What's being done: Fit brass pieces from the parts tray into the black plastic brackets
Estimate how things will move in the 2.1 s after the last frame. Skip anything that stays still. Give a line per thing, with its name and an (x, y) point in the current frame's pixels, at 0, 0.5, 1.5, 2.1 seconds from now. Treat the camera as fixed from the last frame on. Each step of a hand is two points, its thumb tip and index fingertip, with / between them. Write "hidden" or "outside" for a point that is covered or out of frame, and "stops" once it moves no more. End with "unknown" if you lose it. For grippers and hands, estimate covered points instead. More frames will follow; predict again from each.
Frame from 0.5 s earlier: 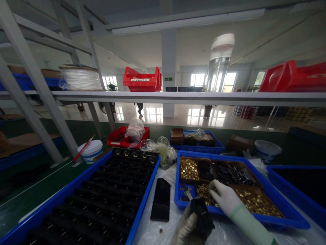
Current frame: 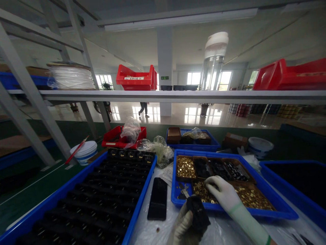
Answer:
black plastic bracket: (197, 212) (199, 214) (204, 216) (207, 222)
right hand: (207, 185)/(205, 186) (210, 186)/(207, 186) (208, 229)/(204, 228) (209, 232)/(214, 235)

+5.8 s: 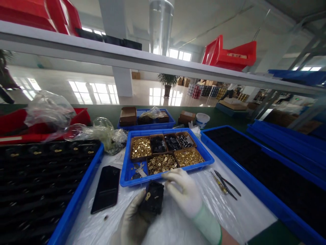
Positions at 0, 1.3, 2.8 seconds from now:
black plastic bracket: (152, 199) (150, 192) (152, 191)
left hand: (146, 192)/(147, 186) (142, 194)/(148, 180) (145, 193)/(149, 178)
right hand: (168, 181)/(160, 177) (160, 186)/(156, 190) (160, 198)/(152, 201)

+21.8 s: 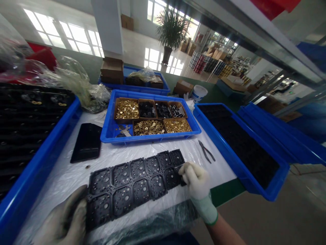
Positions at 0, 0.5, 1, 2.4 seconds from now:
right hand: (188, 163)/(183, 176) (173, 157)/(167, 173) (173, 169)/(167, 183) (159, 141)/(158, 154)

